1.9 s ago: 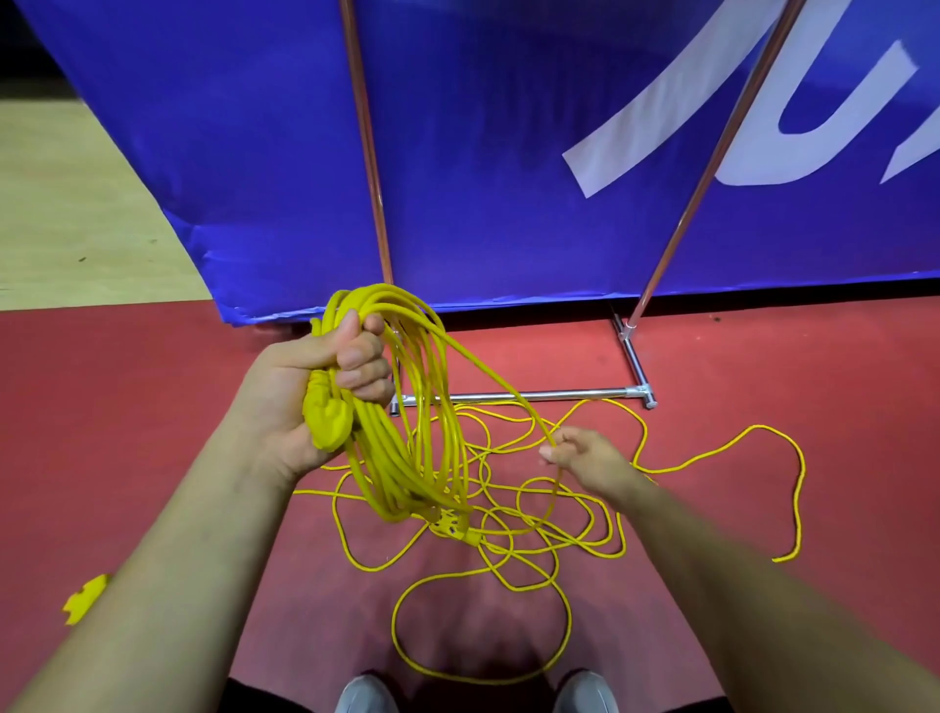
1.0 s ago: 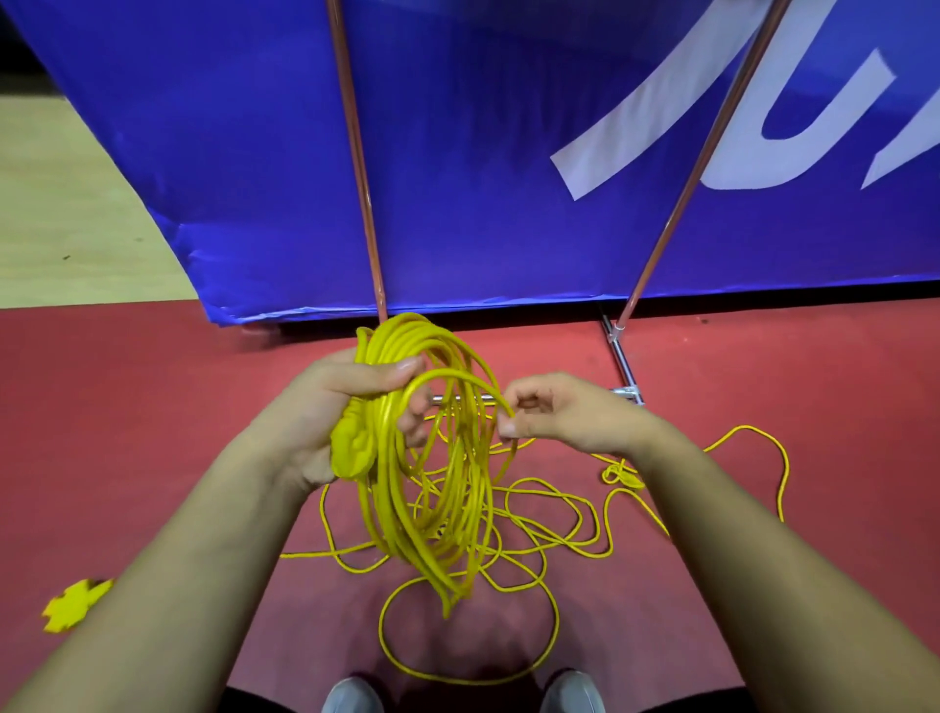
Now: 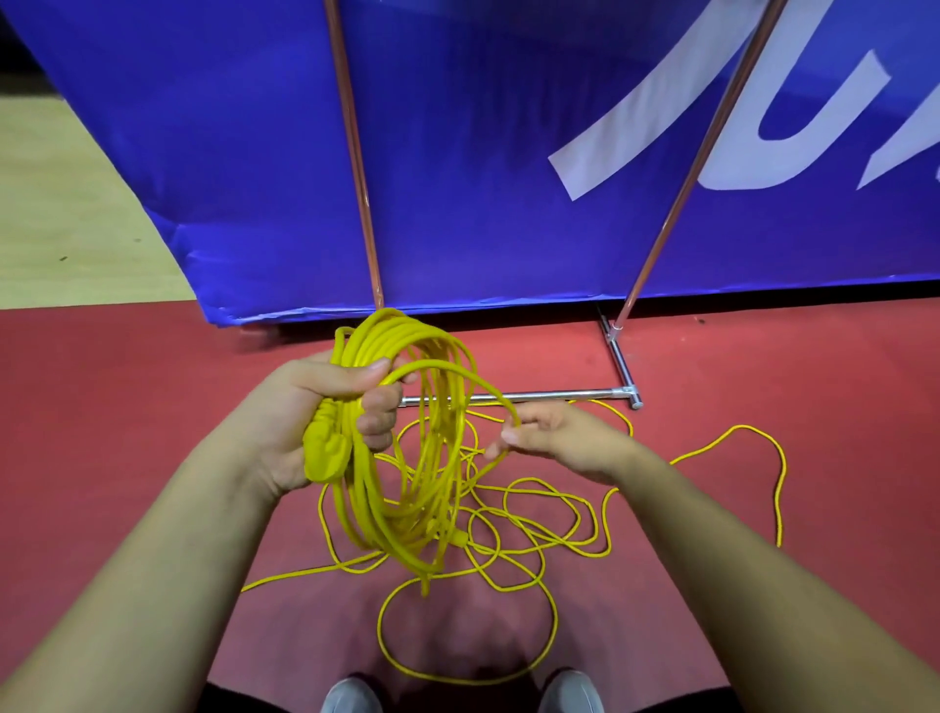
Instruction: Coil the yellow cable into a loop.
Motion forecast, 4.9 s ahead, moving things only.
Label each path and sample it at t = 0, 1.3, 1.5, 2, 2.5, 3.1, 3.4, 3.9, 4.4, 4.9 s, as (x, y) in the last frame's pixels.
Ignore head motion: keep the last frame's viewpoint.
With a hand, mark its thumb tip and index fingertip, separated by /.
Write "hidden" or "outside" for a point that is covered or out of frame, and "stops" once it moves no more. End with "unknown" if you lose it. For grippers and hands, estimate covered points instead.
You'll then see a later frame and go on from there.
yellow extension cable: (394, 441) (380, 445) (383, 449) (410, 451) (370, 421) (378, 401) (365, 390) (386, 433) (404, 448) (400, 463)
left hand: (402, 377)/(408, 378) (396, 411)/(426, 398) (384, 393)/(419, 391) (393, 358)/(395, 379) (371, 318)/(396, 326) (347, 294)/(377, 312) (356, 285)/(379, 310) (438, 388)/(438, 405) (407, 357)/(412, 378) (436, 393)/(445, 414)
right hand: (498, 437)/(502, 447) (516, 369)/(506, 380) (520, 379)/(511, 383) (496, 426)/(510, 433) (531, 321)/(525, 331) (562, 413)/(571, 422) (566, 425)/(577, 426) (467, 422)/(469, 433) (507, 445)/(509, 438) (485, 404)/(474, 398)

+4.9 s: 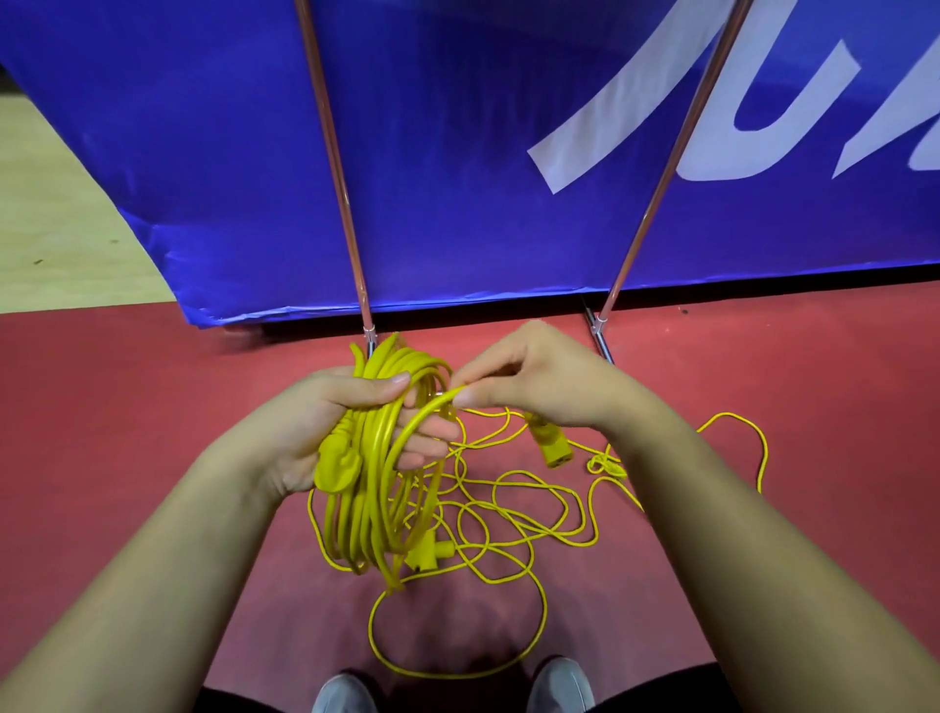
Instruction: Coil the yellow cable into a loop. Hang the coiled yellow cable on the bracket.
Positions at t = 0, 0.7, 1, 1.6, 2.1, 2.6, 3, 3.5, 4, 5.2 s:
yellow extension cable: (376, 459) (368, 461) (374, 466) (362, 480) (428, 431) (451, 459) (420, 419) (408, 434) (399, 417) (368, 425)
left hand: (410, 388)/(420, 409) (410, 395)/(415, 407) (425, 388)/(426, 419) (409, 440)/(391, 415) (416, 431)/(422, 412) (432, 403)/(428, 393) (411, 371)/(412, 358) (399, 378)/(402, 365) (399, 388)/(413, 311) (364, 350)/(386, 315)
right hand: (460, 398)/(449, 393) (478, 395)/(463, 392) (462, 385)/(439, 378) (470, 372)/(463, 369) (459, 350)/(431, 343) (465, 371)/(447, 350) (429, 404)/(462, 398) (428, 398)/(462, 368) (434, 400)/(464, 391) (512, 328)/(488, 295)

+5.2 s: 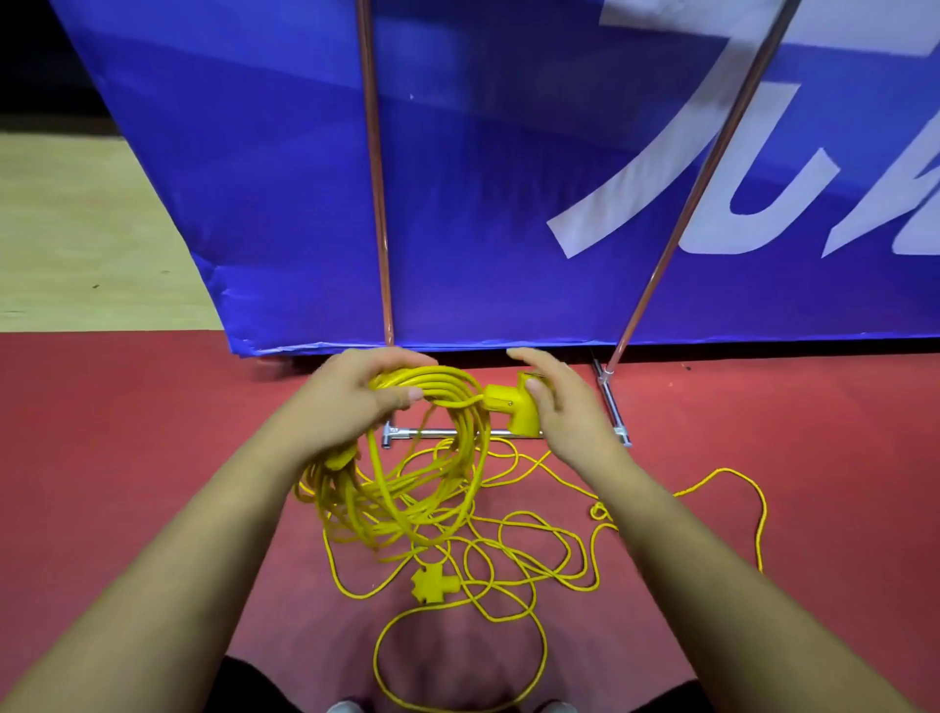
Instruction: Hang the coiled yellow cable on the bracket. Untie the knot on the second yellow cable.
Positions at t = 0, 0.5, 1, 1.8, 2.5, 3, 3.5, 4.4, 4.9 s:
yellow extension cable: (411, 456) (357, 409) (410, 311) (473, 101) (469, 120) (468, 120) (465, 104) stops
yellow extension cable with a knot: (492, 562) (492, 562) (492, 562) (492, 562) (492, 562) (492, 562) (492, 562) (492, 562) (487, 477)
left hand: (416, 395)/(435, 368) (354, 308)/(381, 283) (289, 176)/(319, 90) outside outside outside (406, 90)/(393, 77) (441, 537)/(440, 534) (467, 558)/(472, 534)
right hand: (532, 383)/(514, 354) (371, 339)/(367, 269) (377, 152)/(365, 108) outside outside outside (550, 123)/(570, 109) (491, 547)/(504, 539) (509, 557)/(507, 553)

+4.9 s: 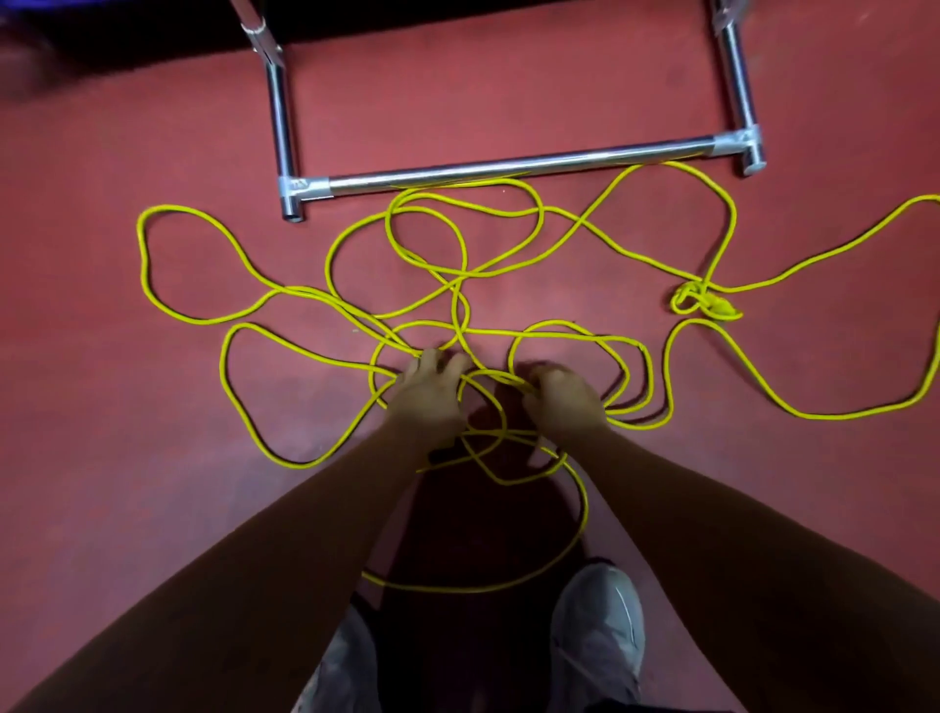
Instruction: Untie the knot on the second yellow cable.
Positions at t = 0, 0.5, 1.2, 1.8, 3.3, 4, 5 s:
left hand: (461, 403)/(467, 361) (493, 297)/(502, 312) unknown
right hand: (530, 394)/(526, 383) (557, 368)/(567, 358) unknown

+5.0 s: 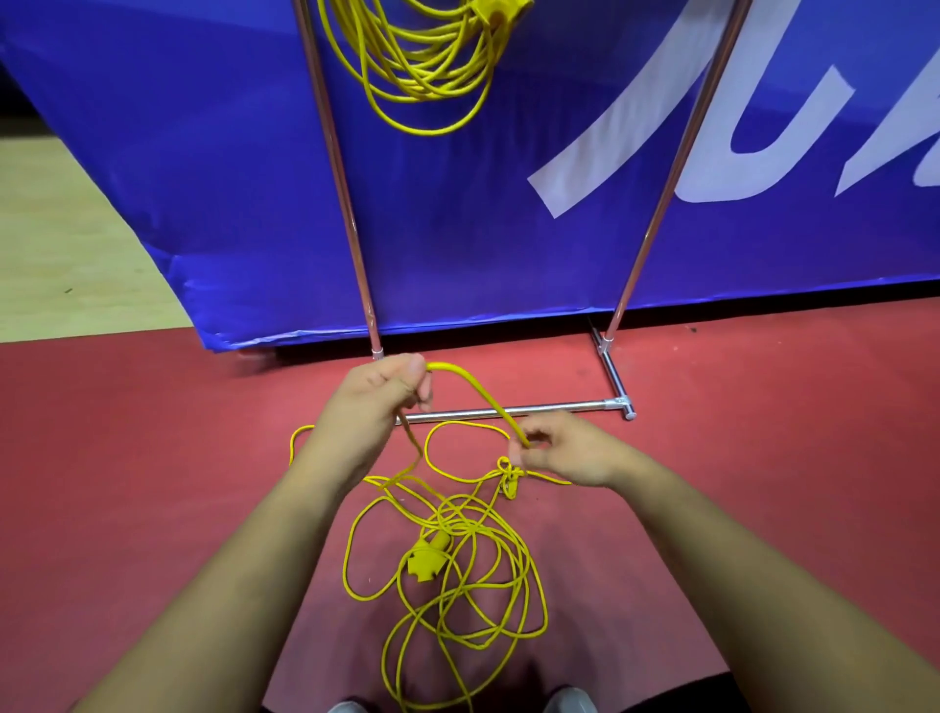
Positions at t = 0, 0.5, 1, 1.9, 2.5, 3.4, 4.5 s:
yellow extension cable with a knot: (458, 547) (454, 549) (447, 550) (444, 560) (433, 569) (438, 569) (463, 536)
left hand: (426, 357)/(429, 400) (472, 404)/(466, 422) (406, 380)/(395, 334) (464, 392)/(471, 339) (404, 406)/(364, 334) (458, 394)/(455, 380) (422, 454)/(423, 468)
right hand: (512, 459)/(518, 462) (475, 421)/(473, 421) (509, 435)/(512, 438) (474, 384)/(463, 397) (499, 461)/(522, 482) (464, 432)/(478, 453) (521, 512)/(537, 499)

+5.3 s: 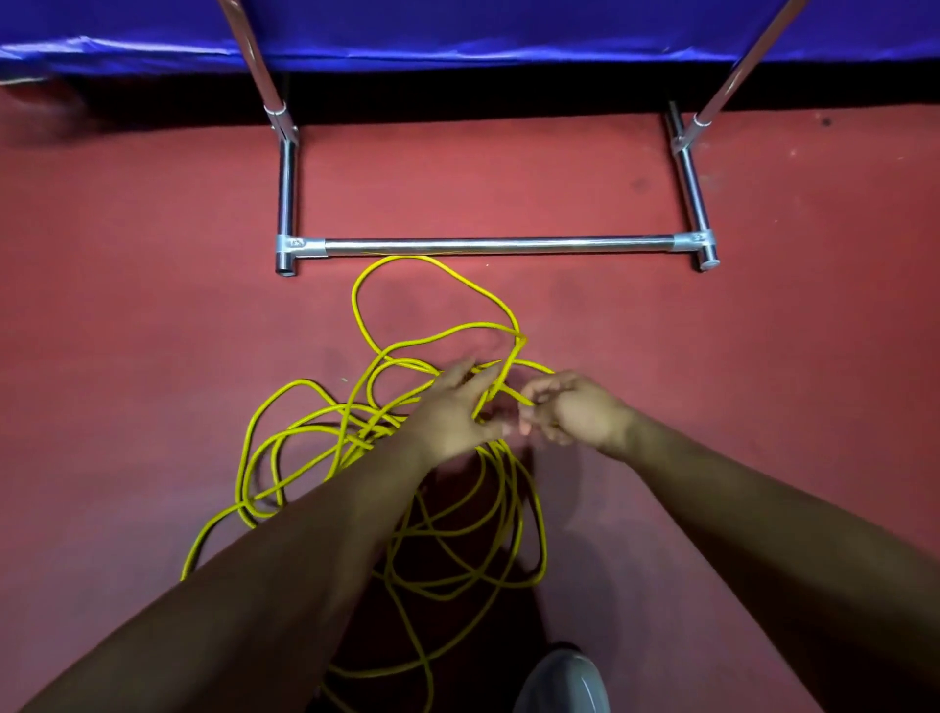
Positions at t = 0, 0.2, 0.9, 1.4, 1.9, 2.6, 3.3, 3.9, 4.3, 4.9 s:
yellow extension cable with a knot: (426, 470) (438, 474) outside hidden hidden hidden hidden hidden hidden hidden
left hand: (504, 429)/(499, 368) (514, 387)/(514, 369) outside/(415, 164) unknown
right hand: (524, 415)/(526, 423) (558, 394)/(553, 402) unknown

